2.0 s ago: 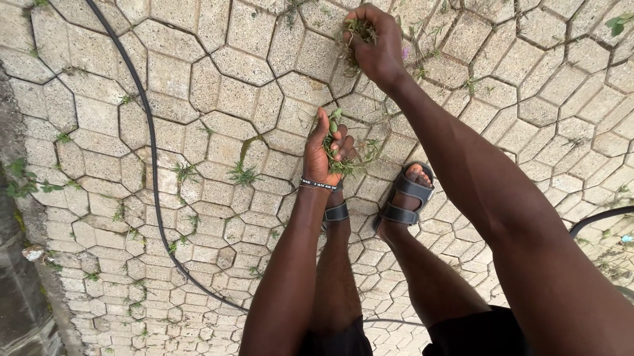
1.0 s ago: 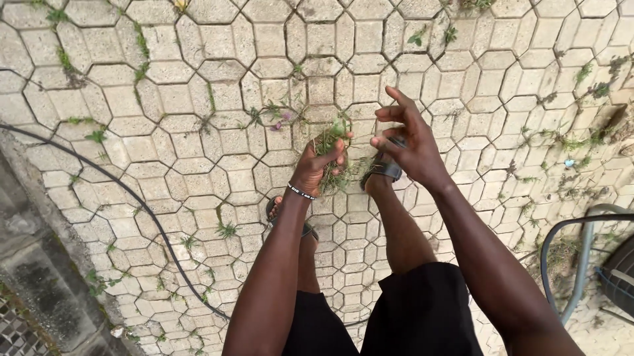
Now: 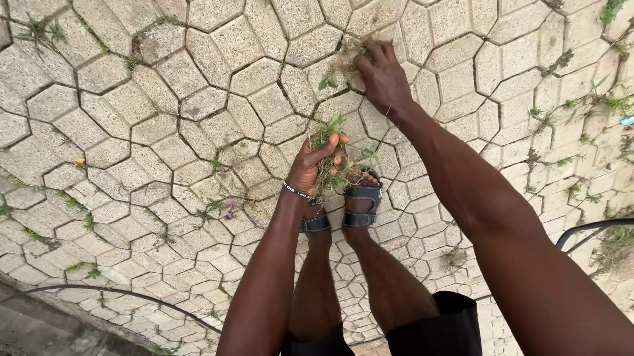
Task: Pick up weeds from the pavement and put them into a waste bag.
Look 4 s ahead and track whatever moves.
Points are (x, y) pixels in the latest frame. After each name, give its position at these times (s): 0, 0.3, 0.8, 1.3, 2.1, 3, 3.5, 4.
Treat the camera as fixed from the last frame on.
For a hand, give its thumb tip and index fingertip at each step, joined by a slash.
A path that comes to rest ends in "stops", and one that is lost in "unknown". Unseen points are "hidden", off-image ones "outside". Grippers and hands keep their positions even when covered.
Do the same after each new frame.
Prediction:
bunch of pulled grassy weeds: (335, 158) (326, 175) (317, 185) (599, 287) outside hidden hidden hidden
small tuft of brownish weeds: (357, 54) (344, 70) (359, 81) hidden hidden hidden hidden hidden
left hand: (336, 139)/(343, 140) (326, 151)/(336, 155) (314, 159)/(326, 160) (588, 263)/(562, 236) outside unknown
right hand: (369, 68)/(361, 61) (364, 80)/(345, 63) (352, 87)/(350, 83) outside/(621, 320) outside unknown

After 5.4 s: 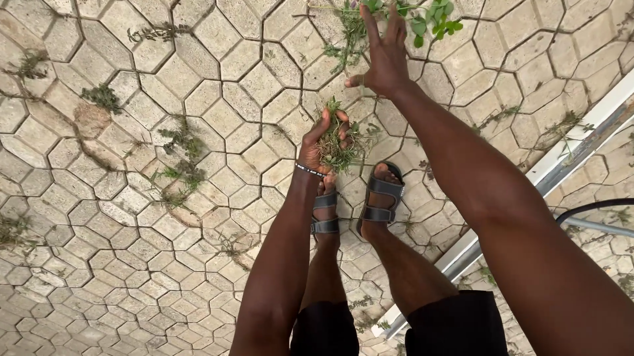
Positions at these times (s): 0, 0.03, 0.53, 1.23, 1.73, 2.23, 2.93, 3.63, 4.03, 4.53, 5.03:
bunch of pulled grassy weeds: (341, 144) (339, 142) (345, 123) (316, 172) outside hidden outside outside outside outside outside
broad-leaved green weed: (396, 24) (396, 24) (389, 49) (365, 112) (333, 337) outside outside outside outside outside outside
left hand: (323, 109)/(343, 117) (324, 106)/(344, 114) (330, 93)/(348, 102) (293, 143)/(312, 148) (262, 344)/(271, 306) outside outside outside outside outside outside
right hand: (345, 86)/(366, 6) (343, 83)/(360, 4) (368, 36)/(372, 36) (367, 93)/(368, 77) outside/(259, 351) unknown

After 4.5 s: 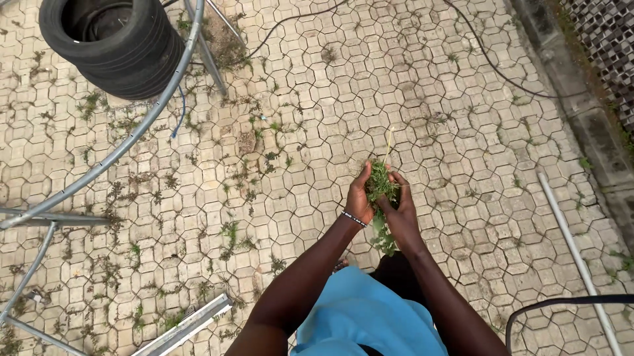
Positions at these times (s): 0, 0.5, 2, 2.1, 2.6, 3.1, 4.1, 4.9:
bunch of pulled grassy weeds: (380, 184) (408, 12) outside outside outside outside outside outside
broad-leaved green weed: (382, 227) (410, 60) outside outside outside outside outside outside
left hand: (363, 164)/(384, 168) (390, 12)/(398, 11) outside outside outside outside outside outside
right hand: (376, 197)/(388, 173) (406, 26)/(407, 11) outside outside outside outside outside outside

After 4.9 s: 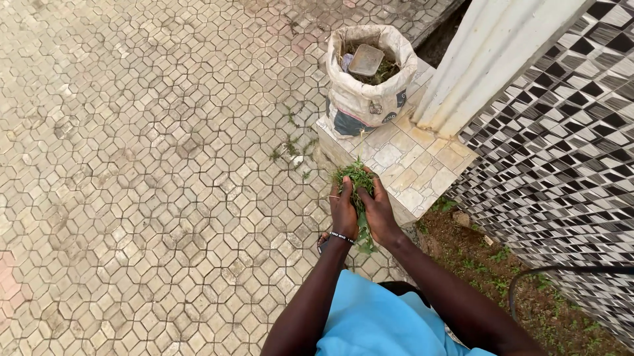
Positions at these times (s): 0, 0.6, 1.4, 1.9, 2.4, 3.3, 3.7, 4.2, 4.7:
bunch of pulled grassy weeds: (356, 182) (366, 44) (350, 44) (342, 66) (351, 38) (341, 68) (352, 125) (371, 284) outside
broad-leaved green weed: (365, 232) (364, 92) hidden hidden (367, 45) (351, 73) (345, 143) (344, 317) outside
white woven waste sack: (369, 77) (369, 77) (369, 77) (369, 77) (368, 61) (363, 98) (376, 164) (390, 320) outside
clear plastic container: (366, 59) (366, 59) (366, 59) (355, 75) (362, 30) (359, 62) (377, 129) (400, 308) outside
left hand: (342, 177)/(350, 172) (368, 47)/(361, 49) (341, 50)/(349, 42) (331, 66)/(332, 68) (342, 16)/(341, 6) (346, 30)/(346, 37) (390, 85)/(387, 92) (451, 266)/(433, 258) outside
right hand: (357, 187)/(360, 166) (373, 42)/(379, 37) (349, 64)/(345, 55) (342, 92)/(339, 92) (372, 35)/(380, 37) (369, 95)/(389, 100) (350, 173)/(367, 182) outside outside

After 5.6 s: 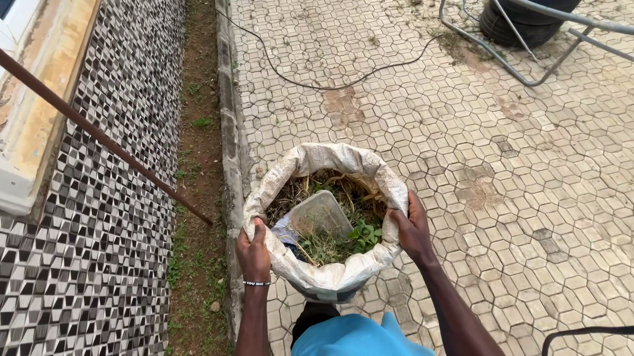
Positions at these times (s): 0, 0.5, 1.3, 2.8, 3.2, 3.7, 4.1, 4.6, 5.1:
bunch of pulled grassy weeds: (327, 248) (306, 89) outside outside outside outside outside outside outside
broad-leaved green weed: (365, 236) (333, 78) outside outside outside outside outside outside outside
white woven waste sack: (326, 220) (318, 81) outside outside outside outside outside outside outside
clear plastic container: (319, 217) (306, 69) outside outside outside outside outside outside outside
left hand: (257, 216)/(260, 220) (260, 54)/(265, 66) outside outside outside outside outside outside outside
right hand: (391, 209)/(390, 193) (354, 57)/(356, 52) outside outside outside outside outside outside outside

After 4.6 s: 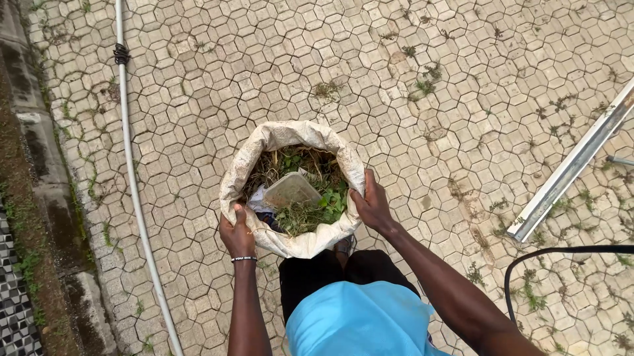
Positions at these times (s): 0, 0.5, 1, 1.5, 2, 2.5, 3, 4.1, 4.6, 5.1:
bunch of pulled grassy weeds: (299, 217) (271, 130) (269, 133) (263, 135) (263, 135) (263, 135) (263, 135) hidden hidden hidden
broad-leaved green weed: (333, 203) (294, 116) (287, 122) (281, 124) (281, 124) (281, 124) (281, 124) hidden hidden hidden
white woven waste sack: (292, 189) (267, 110) (264, 119) (255, 121) stops
clear plastic container: (291, 192) (265, 112) (263, 121) (255, 121) (255, 121) (255, 121) (255, 121) hidden hidden hidden
small clump of dry weeds: (326, 90) (326, 90) (326, 90) (326, 90) (329, 88) (335, 104) (322, 117) (284, 259) (288, 278) (282, 283)
left hand: (239, 200)/(238, 200) (228, 112)/(225, 118) (238, 123)/(233, 126) (319, 84)/(316, 81) (327, 94)/(317, 84) (335, 108)/(330, 98) (316, 114)/(312, 112) (265, 265)/(273, 259) (278, 292)/(281, 284) (271, 297)/(274, 288)
right hand: (352, 186)/(357, 173) (298, 96)/(304, 86) (293, 105)/(297, 98) (324, 100)/(327, 92) (332, 101)/(336, 76) (335, 104)/(333, 99) (321, 120)/(319, 117) (278, 252)/(258, 257) (272, 276)/(260, 283) (270, 265)/(270, 266)

